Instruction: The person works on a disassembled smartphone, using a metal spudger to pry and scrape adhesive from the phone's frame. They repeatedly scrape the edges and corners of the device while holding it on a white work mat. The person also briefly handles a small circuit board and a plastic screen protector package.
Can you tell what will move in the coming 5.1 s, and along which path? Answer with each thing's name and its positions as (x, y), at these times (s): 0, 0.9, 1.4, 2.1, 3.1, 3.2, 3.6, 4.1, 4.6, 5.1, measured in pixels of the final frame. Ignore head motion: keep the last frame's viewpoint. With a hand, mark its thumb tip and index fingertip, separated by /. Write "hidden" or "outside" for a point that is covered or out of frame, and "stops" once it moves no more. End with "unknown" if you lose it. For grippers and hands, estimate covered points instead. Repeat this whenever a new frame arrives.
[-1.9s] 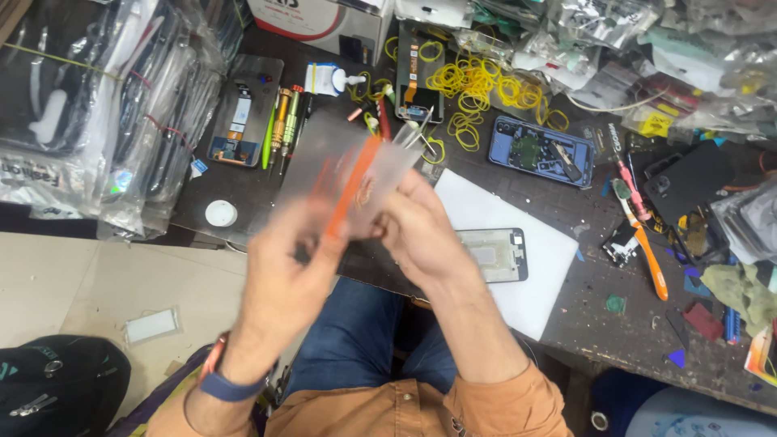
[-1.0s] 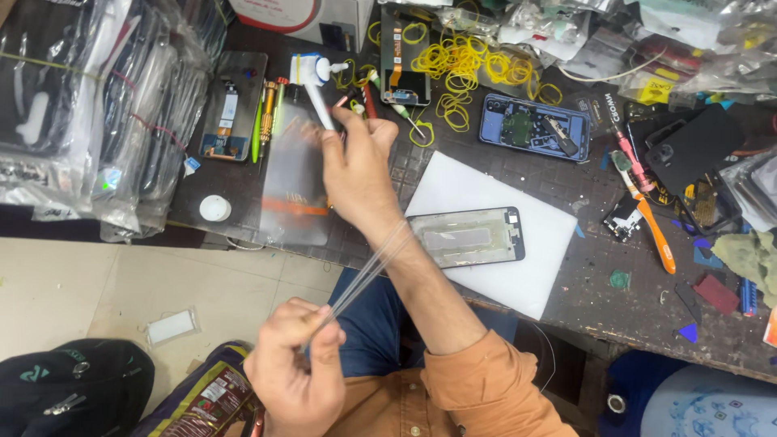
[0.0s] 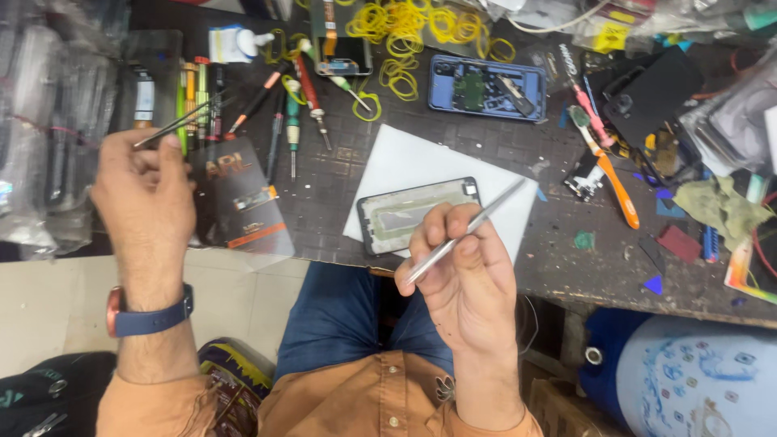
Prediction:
long thin metal tweezers: (177, 123) (230, 108) stops
flat metal spudger: (467, 231) (533, 285) (529, 282) (535, 237) (538, 248) (532, 226) (533, 221) (529, 209) (527, 196) (525, 195)
left hand: (173, 135)/(157, 139) (443, 251)/(446, 188) (441, 251)/(445, 194) (442, 250)/(447, 192) (441, 249)/(449, 196) stops
right hand: (475, 240)/(455, 235) (507, 259)/(520, 257) (505, 256)/(518, 253) (505, 227)/(513, 224) (504, 228)/(513, 225) (502, 215)/(509, 212) (501, 210)/(510, 206) (498, 198)/(505, 195) (496, 189)/(505, 185) (494, 188)/(502, 185)

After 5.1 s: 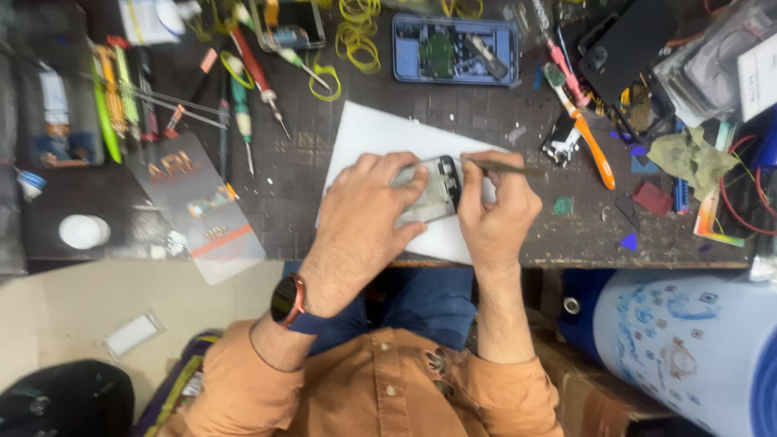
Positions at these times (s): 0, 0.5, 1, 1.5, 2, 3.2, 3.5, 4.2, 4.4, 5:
flat metal spudger: (503, 166) (495, 169) (488, 164) (493, 164) (505, 171) (500, 270) (493, 272) (480, 264) (501, 268) (472, 312)
black phone frame with silver backing: (407, 195) (407, 196) (403, 195) (403, 193) (410, 221) (395, 210) stops
white foam work mat: (413, 186) (413, 186) (413, 186) (415, 188) (410, 212) stops
left hand: (420, 231)/(425, 178) (421, 230)/(425, 177) (417, 230)/(424, 177) (416, 233)/(399, 112) (425, 254)/(387, 159) (397, 185)/(380, 157) (399, 186)/(380, 158) (401, 186)/(383, 161) (401, 185)/(383, 160) (407, 189)/(358, 136)
right hand: (471, 161)/(479, 158) (470, 162)/(478, 159) (464, 157)/(466, 154) (468, 161)/(479, 155) (484, 170)/(493, 163) (464, 265)/(475, 255) (459, 267)/(471, 257) (454, 256)/(458, 249) (463, 257)/(472, 251) (449, 275)/(454, 276)

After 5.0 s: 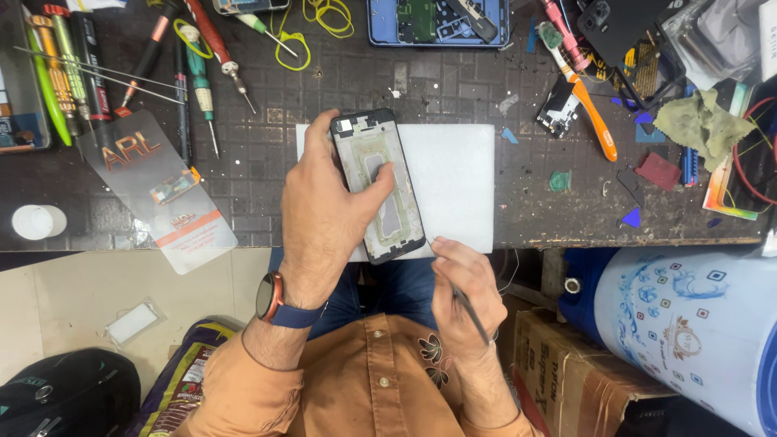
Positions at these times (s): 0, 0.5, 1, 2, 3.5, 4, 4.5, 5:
flat metal spudger: (461, 297) (450, 312) (460, 311) (455, 308) (455, 303) (454, 303) (453, 304) (445, 290)
left hand: (389, 168)/(334, 111) (411, 182)/(335, 101) stops

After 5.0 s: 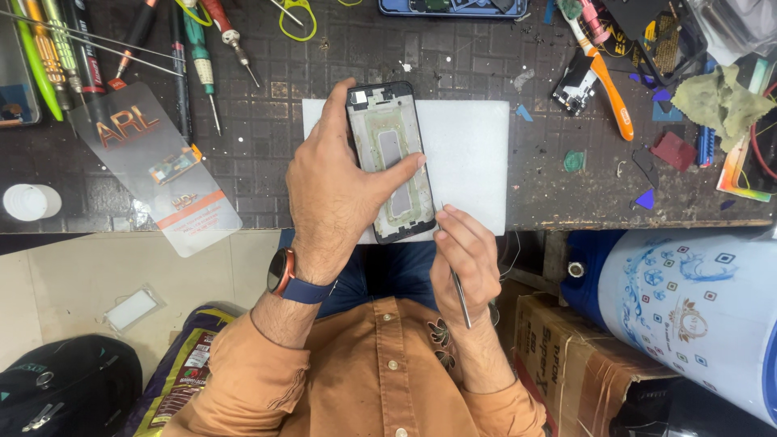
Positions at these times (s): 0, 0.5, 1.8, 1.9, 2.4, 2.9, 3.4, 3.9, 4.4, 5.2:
flat metal spudger: (455, 273) (455, 260) (457, 244) (460, 254) (462, 243) (460, 227) (456, 211) (455, 204) (460, 186) (488, 213)
left hand: (420, 160)/(349, 79) (420, 159)/(350, 77) (420, 158)/(348, 77) (421, 159)/(349, 78) (420, 158)/(348, 79) (421, 158)/(347, 79) (420, 156)/(347, 78) (412, 152)/(341, 76) stops
right hand: (444, 229)/(443, 234) (446, 221)/(441, 221) (443, 207)/(443, 208) (444, 212)/(443, 214) (441, 203)/(445, 206) (440, 194)/(444, 194) (439, 186)/(442, 183) (438, 178)/(441, 177) (440, 162)/(443, 161) (458, 190)/(463, 185)

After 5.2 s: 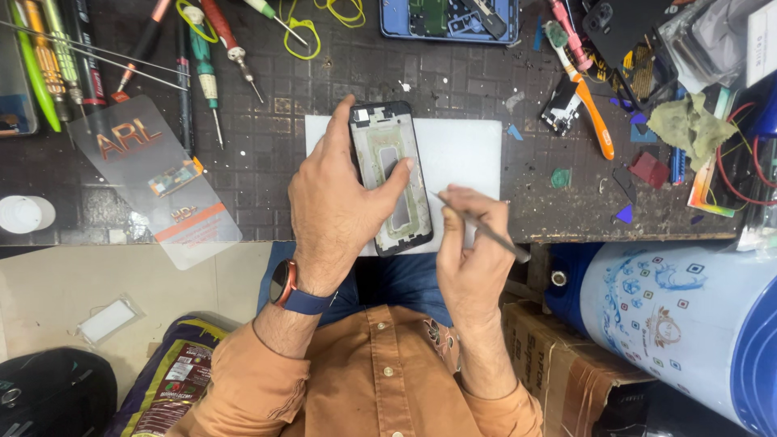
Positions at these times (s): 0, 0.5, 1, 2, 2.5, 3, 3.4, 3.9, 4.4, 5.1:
flat metal spudger: (482, 227) (429, 197) (414, 179) (607, 268) (432, 218) (459, 197) (456, 206) (472, 212) (493, 167) (538, 142)
black phone frame with silver backing: (391, 178) (388, 178) (386, 179) (387, 182) (384, 184) (378, 181) (360, 172) (393, 186) (371, 190) (395, 178)
white foam work mat: (403, 186) (403, 186) (403, 186) (403, 186) (403, 186) (403, 186) (418, 170) (414, 258) (401, 249) (422, 158)
left hand: (408, 163)/(345, 95) (405, 166)/(346, 95) (408, 163)/(347, 96) (400, 163)/(349, 103) (363, 144)/(346, 111) (349, 170)/(313, 119) (326, 176)/(310, 144) (359, 205)/(330, 177) (337, 216)/(298, 184) (366, 205)/(328, 176)
right hand: (453, 204)/(458, 200) (426, 195)/(431, 190) (425, 189)/(429, 185) (553, 257)/(551, 237) (366, 258)/(434, 209) (398, 242)/(456, 188) (412, 238)/(467, 188) (432, 226)/(476, 193) (461, 178)/(495, 179) (514, 128)/(515, 126)

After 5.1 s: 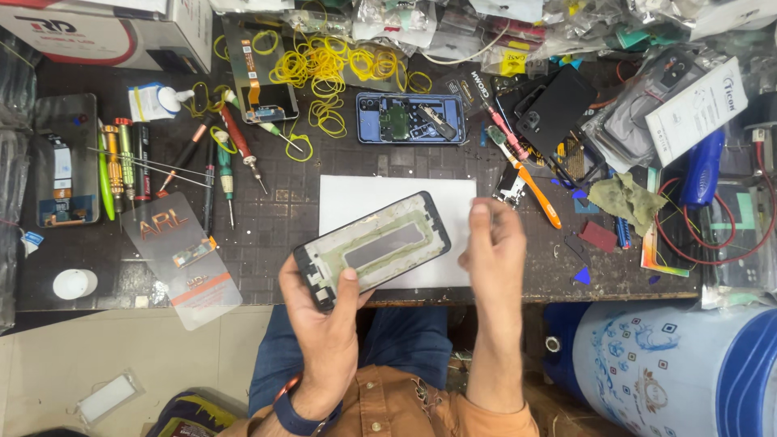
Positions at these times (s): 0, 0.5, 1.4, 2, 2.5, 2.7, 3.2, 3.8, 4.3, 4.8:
flat metal spudger: (495, 216) (468, 223) (450, 224) (462, 204) (469, 220) (467, 251) (463, 276) stops
black phone frame with silver backing: (373, 249) (384, 237) (381, 234) (408, 246) (377, 225) stops
white foam work mat: (398, 232) (393, 256) (388, 240) stops
left hand: (347, 272)/(317, 249) (374, 260)/(338, 234) (378, 264)/(343, 231) (406, 286)/(389, 246) (390, 226)/(370, 225) (389, 226)/(366, 225) (393, 228)/(366, 234) (394, 229)/(368, 236) (394, 229)/(373, 231) (396, 229)/(374, 231)
right hand: (472, 206)/(477, 203) (460, 226)/(454, 225) (442, 234)/(434, 229) (447, 219)/(436, 220) (455, 244)/(447, 230) (449, 265)/(449, 252) (447, 278)/(456, 268) (438, 277)/(448, 271) (437, 271)/(442, 267) (436, 267)/(442, 261)

